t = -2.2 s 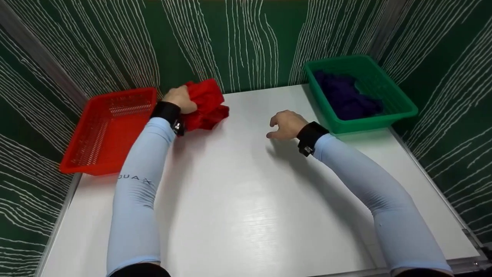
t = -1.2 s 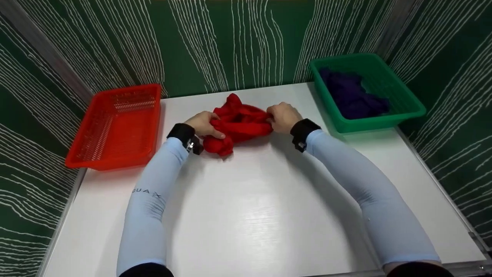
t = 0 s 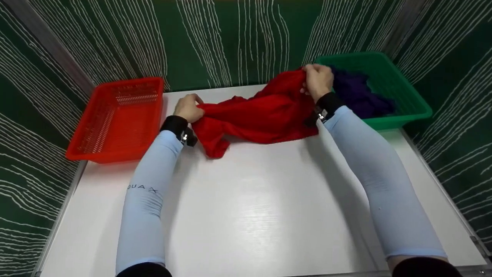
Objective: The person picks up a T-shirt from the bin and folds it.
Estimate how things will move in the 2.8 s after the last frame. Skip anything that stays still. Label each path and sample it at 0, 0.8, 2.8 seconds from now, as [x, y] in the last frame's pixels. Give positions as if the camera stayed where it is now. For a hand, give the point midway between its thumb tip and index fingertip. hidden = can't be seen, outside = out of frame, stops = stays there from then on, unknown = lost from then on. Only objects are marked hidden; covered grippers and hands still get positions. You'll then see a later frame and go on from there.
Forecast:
red T-shirt: [258, 115] [247, 114] [255, 116]
left hand: [212, 106] [214, 139] [216, 118]
right hand: [313, 69] [292, 131] [306, 100]

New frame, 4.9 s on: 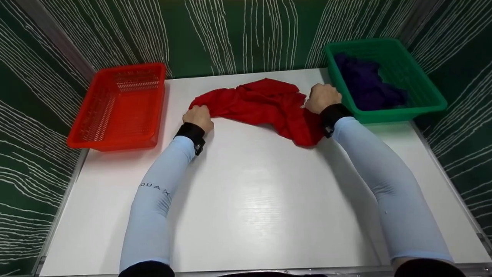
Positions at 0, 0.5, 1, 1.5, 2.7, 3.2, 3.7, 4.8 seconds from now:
red T-shirt: [265, 105] [254, 111] [255, 116] [257, 124] [254, 129] [255, 124] [259, 122] hidden
left hand: [217, 117] [205, 121] [210, 115] [222, 121] [224, 128] [232, 127] [230, 133] unknown
right hand: [320, 100] [315, 113] unknown

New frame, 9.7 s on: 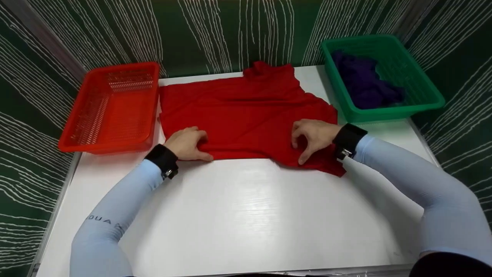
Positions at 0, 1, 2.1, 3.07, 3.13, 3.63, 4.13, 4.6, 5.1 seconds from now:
red T-shirt: [248, 119] [248, 128] [246, 116] [246, 116] [246, 118] [246, 120] [249, 131] stops
left hand: [220, 148] [182, 186] [178, 126] [202, 157] [202, 158] [210, 153] [207, 166] stops
right hand: [307, 155] [338, 154] [304, 75] [341, 127] [342, 132] [326, 108] [324, 111] [310, 93] [303, 93]

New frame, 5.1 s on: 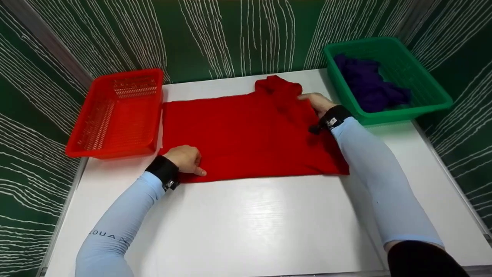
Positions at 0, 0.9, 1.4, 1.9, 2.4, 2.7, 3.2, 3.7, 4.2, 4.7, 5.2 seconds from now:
left hand: [210, 171] [211, 170] [213, 158] [215, 158] [210, 157] [245, 165] [206, 160] [199, 166] [200, 172] [206, 109] [199, 113]
right hand: [305, 97] [325, 79] [316, 113] [313, 113] [306, 125] [285, 158] [306, 150] [336, 148] [336, 153] [292, 93] [293, 88]

